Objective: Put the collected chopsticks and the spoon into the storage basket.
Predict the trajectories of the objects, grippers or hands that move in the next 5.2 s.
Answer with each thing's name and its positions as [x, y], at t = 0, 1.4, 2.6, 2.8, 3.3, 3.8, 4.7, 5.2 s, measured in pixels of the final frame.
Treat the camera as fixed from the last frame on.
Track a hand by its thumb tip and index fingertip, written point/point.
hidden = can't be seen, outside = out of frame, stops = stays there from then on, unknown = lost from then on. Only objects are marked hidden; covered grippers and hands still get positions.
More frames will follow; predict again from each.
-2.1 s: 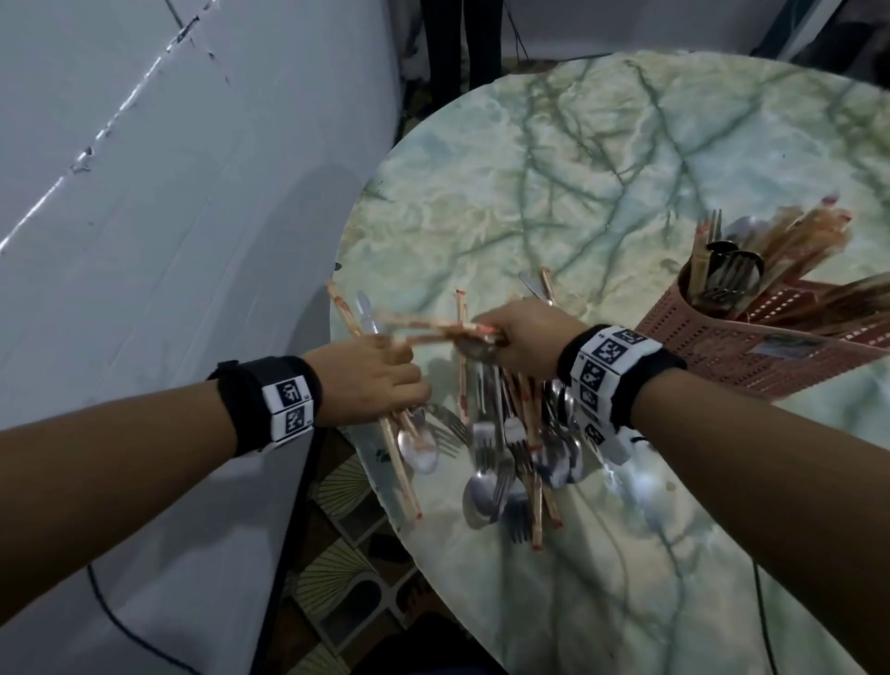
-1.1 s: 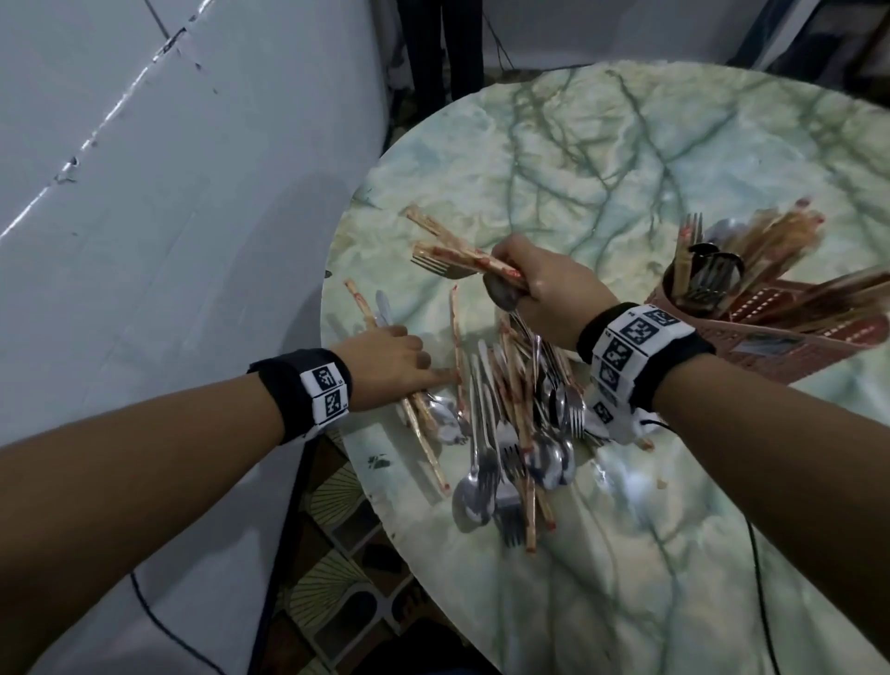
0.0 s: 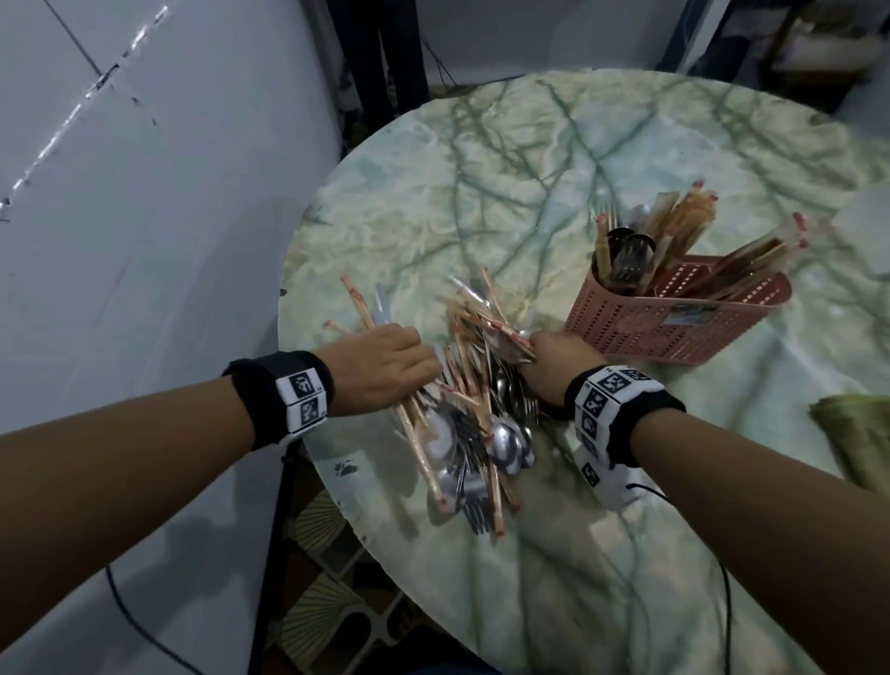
bunch of wrapped chopsticks with forks and spoons: [498, 327] [523, 325] [501, 328] [505, 305] [464, 304] [471, 260] [451, 318] [475, 296]
bunch of spoons, forks and wrapped chopsticks: [405, 392] [461, 377] [436, 373] [437, 367] [381, 368] [362, 404] [422, 413] [415, 421]
left hand: [413, 366]/[425, 369] [456, 364]/[479, 364] [427, 356]/[443, 347] [428, 357]/[439, 339] [390, 370]/[389, 349] [359, 383]/[374, 384] [426, 384]/[447, 388] [407, 399]/[432, 394]
right hand: [525, 359]/[527, 358] [536, 355]/[533, 356] [524, 359]/[507, 341] [528, 339]/[516, 329] [497, 329]/[488, 303] [488, 307]/[491, 288] [465, 354]/[472, 339] [481, 340]/[478, 333]

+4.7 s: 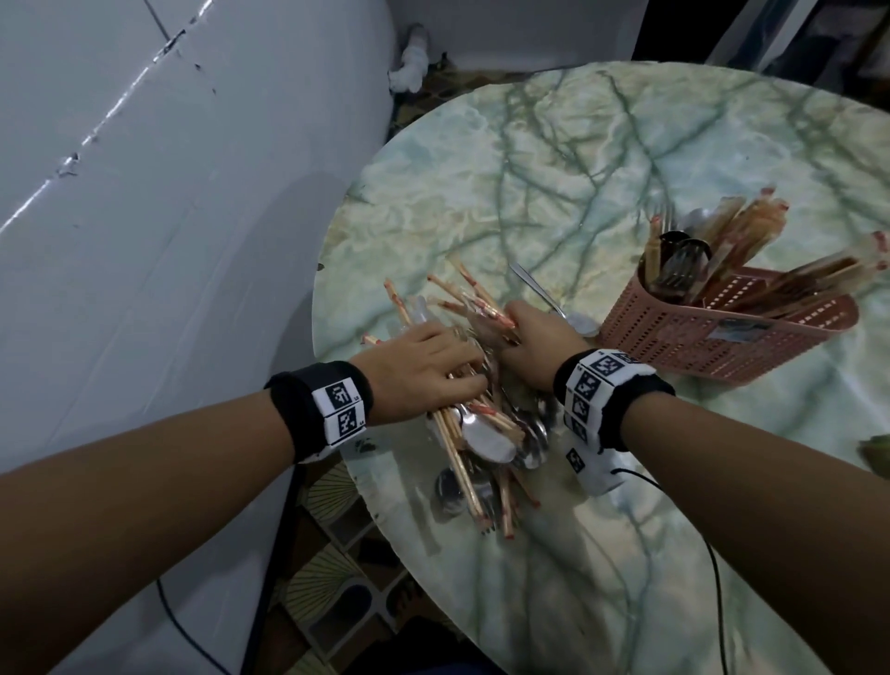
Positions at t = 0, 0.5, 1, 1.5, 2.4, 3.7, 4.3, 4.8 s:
bunch of wrapped chopsticks with forks and spoons: [484, 309] [511, 289] [521, 281] [472, 332] [487, 333] [470, 352] [503, 297] [501, 276]
bunch of spoons, forks and wrapped chopsticks: [445, 401] [437, 407] [462, 393] [401, 423] [440, 424] [390, 464] [438, 421] [437, 419]
left hand: [452, 373]/[473, 378] [431, 385]/[456, 382] [459, 370]/[477, 374] [414, 384]/[437, 396] [445, 400]/[454, 411] [396, 443]/[415, 436] [431, 404]/[467, 397] [424, 405]/[466, 401]
right hand: [495, 346]/[503, 332] [513, 334]/[509, 327] [529, 316]/[535, 316] [479, 361]/[499, 363] [517, 368]/[511, 363] [511, 375]/[500, 363] [540, 327]/[532, 312] [531, 295]/[526, 285]

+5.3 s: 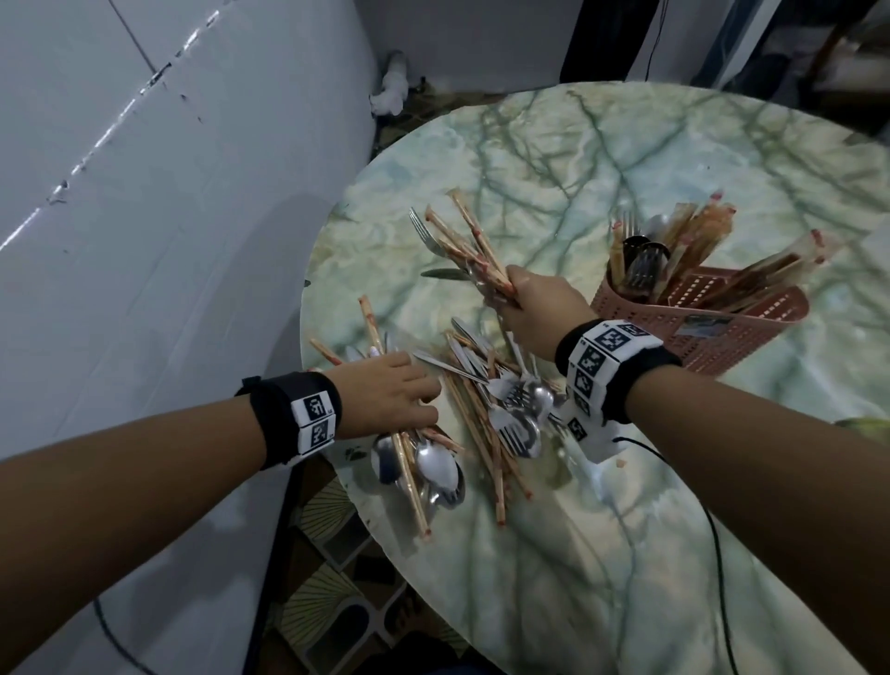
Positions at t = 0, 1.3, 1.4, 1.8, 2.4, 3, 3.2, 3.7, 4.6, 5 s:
bunch of wrapped chopsticks with forks and spoons: [481, 264] [827, 156] [829, 155] [844, 145] [807, 140] [722, 206] [718, 213] [734, 220] [744, 244] [746, 250]
bunch of spoons, forks and wrapped chopsticks: [403, 425] [515, 298] [525, 281] [571, 275] [582, 275] stops
left hand: [398, 407]/[419, 412] [538, 304]/[525, 303] [548, 286]/[532, 284] [610, 286]/[595, 291] [611, 285]/[605, 299] [607, 287]/[601, 295] [603, 286]/[598, 294] [604, 280]/[594, 293] [607, 277]/[588, 288] [613, 279]/[591, 287]
right hand: [496, 298]/[508, 297] [759, 210]/[777, 205] [756, 219]/[776, 214] [770, 206]/[801, 192] [758, 188]/[776, 177] [699, 260]/[721, 233] [694, 267]/[729, 210] [684, 268]/[718, 272] [690, 279]/[738, 227] [706, 271]/[756, 212]

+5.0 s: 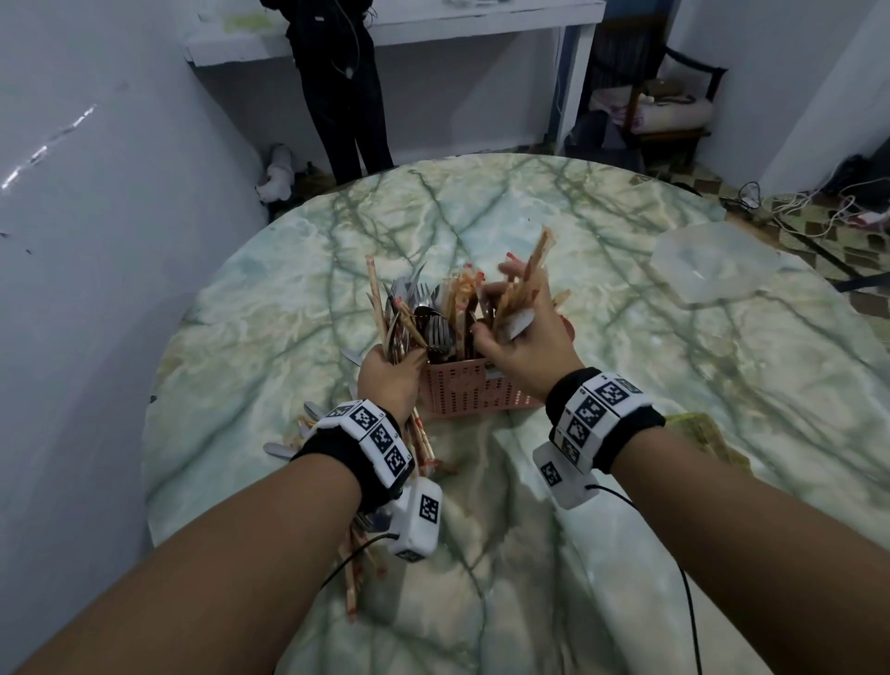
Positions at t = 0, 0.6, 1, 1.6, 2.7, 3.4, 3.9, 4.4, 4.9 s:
bunch of wrapped chopsticks with forks and spoons: [512, 303] [501, 311] [497, 315] hidden [507, 314] [503, 321] stops
bunch of spoons, forks and wrapped chopsticks: [396, 341] [397, 340] [397, 340] [397, 339] [389, 332] [391, 318] [562, 227] [610, 191] [534, 202]
pink perforated storage basket: [489, 381] [489, 381] [489, 381] [489, 381] [484, 381] [483, 384] [442, 369] [436, 371] [536, 387]
left hand: [421, 345]/[414, 352] [419, 346]/[412, 351] [424, 344]/[417, 351] [420, 347]/[415, 355] [407, 341]/[400, 349] [418, 336]/[425, 335] [596, 246]/[585, 244] [624, 219]/[609, 224] [567, 223]/[544, 230]
right hand: [476, 329]/[500, 275] [471, 330]/[494, 265] [466, 326]/[497, 257] [484, 299]/[493, 263] [477, 336]/[519, 292] [515, 393]/[536, 336] [543, 403]/[541, 350] [575, 379]/[550, 329] [556, 372]/[560, 319]

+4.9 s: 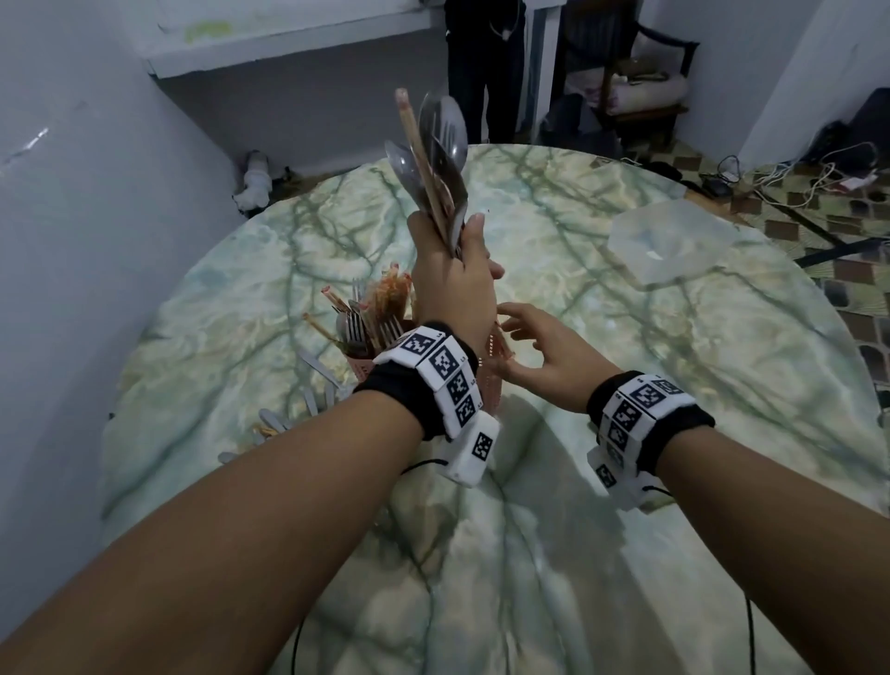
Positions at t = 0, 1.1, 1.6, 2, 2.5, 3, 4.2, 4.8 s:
bunch of spoons, forks and wrapped chopsticks: [441, 195] [552, 242] [552, 259] [520, 257] [491, 283] [500, 308] [491, 290] [489, 322]
pink perforated storage basket: [487, 379] [403, 380] [393, 378] [388, 375] [475, 390] [470, 393] [466, 389] [438, 389]
left hand: [475, 214]/[455, 222] [558, 271]/[540, 267] [539, 291]/[520, 283] [523, 277]/[507, 276] [508, 301]/[490, 290] [524, 334]/[477, 286] [491, 289]/[485, 262] [483, 344]/[473, 274]
right hand: [489, 363]/[495, 310] [513, 343]/[509, 333] [508, 349]/[501, 332] [492, 358]/[484, 334] [486, 349]/[483, 326] [502, 346]/[476, 333] [497, 344]/[498, 322] [474, 371]/[471, 329]

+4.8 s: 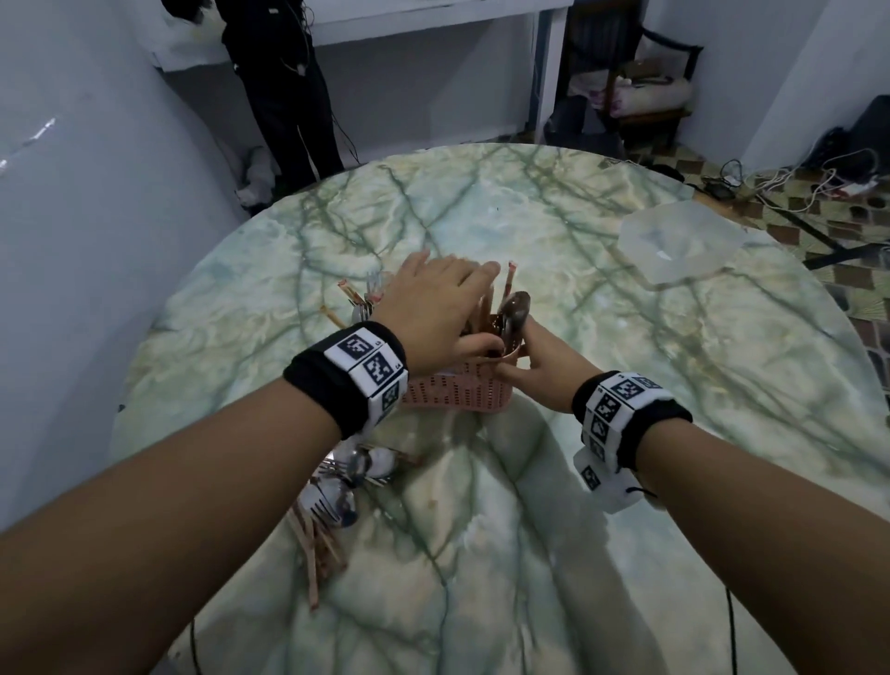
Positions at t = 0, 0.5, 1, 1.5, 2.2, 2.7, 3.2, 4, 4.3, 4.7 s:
pink perforated storage basket: [452, 384] [453, 366] stops
metal spoon: [343, 375] [343, 375] [343, 375] [343, 375] [317, 406] [341, 398] [343, 410] [324, 419] [341, 409] [337, 420]
metal fork: hidden hidden hidden [287, 462] [281, 487] [248, 487] [258, 488] [254, 504] [260, 494] [234, 495]
wrapped pair of chopsticks: hidden hidden [327, 526] [327, 526] [327, 526] [322, 524] [321, 524] [323, 518] [298, 529] [286, 524]
left hand: [501, 339]/[491, 270] [503, 319]/[492, 256] [318, 360]/[303, 332] [240, 498]/[252, 479] [255, 466]/[264, 455] [269, 496]/[286, 473] [268, 476]/[282, 476] [256, 500]/[278, 474] [266, 481]/[271, 478] [242, 504]/[251, 497]
right hand: [489, 367]/[487, 325] [502, 389]/[526, 377] [374, 450]/[373, 437] [328, 427]/[324, 412] [289, 381]/[301, 397] [339, 428]/[332, 413] [339, 432]/[334, 425] [291, 413]/[319, 410] [364, 443]/[350, 423] [345, 452]/[353, 447]

